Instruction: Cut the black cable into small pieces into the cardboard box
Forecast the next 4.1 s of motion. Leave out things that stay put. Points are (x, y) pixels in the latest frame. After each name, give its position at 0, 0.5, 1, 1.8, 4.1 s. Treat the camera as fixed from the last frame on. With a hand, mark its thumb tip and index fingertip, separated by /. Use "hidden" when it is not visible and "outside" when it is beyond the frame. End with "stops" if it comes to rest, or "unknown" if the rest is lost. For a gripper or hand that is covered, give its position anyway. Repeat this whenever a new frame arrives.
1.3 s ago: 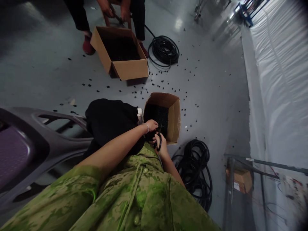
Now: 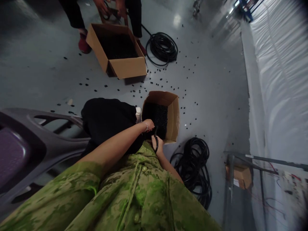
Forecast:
right hand: (153, 136)/(151, 138) (152, 135)/(151, 137) (155, 130)/(153, 132) (155, 131)/(155, 130) (153, 133)/(152, 133)

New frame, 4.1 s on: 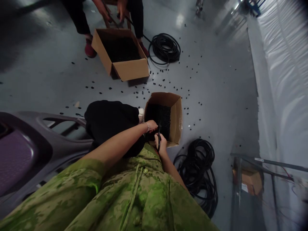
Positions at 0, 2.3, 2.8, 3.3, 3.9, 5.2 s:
black scissors: (159, 137) hidden (162, 140) (161, 144) hidden (163, 145)
black cable: (154, 132) (156, 126) (158, 130) (158, 126) (157, 123) (145, 140)
left hand: (160, 128)/(158, 131) (160, 111)/(161, 115) (160, 117)/(160, 119) (156, 125)/(157, 127) (154, 124)/(155, 123) (154, 126)/(154, 127)

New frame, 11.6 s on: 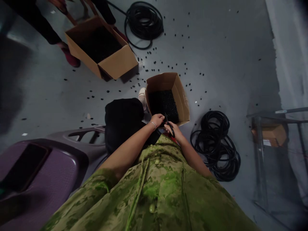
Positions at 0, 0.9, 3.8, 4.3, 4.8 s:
black scissors: (169, 125) (168, 127) (161, 106) (158, 106) (161, 104)
black cable: (161, 127) (161, 128) (160, 87) (156, 87) (160, 84)
right hand: (165, 125)/(164, 124) (166, 129)/(165, 128) (155, 101)/(158, 91) (152, 101)/(155, 92) (157, 100)/(159, 91)

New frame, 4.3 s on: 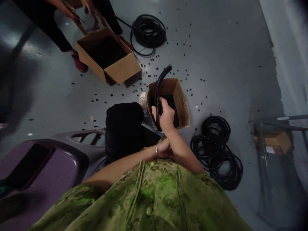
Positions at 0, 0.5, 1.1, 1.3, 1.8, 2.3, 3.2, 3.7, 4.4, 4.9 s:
black scissors: (159, 110) (161, 108) (162, 131) (160, 131) (178, 124) (171, 130) (167, 129) stops
black cable: (157, 92) (160, 89) (160, 119) (158, 119) (154, 131) (158, 132) stops
right hand: (153, 105)/(156, 96) (157, 105)/(160, 96) (159, 134)/(159, 127) (159, 134)/(158, 128) (171, 124)/(172, 119) (166, 131)/(167, 126) (164, 130)/(163, 126) stops

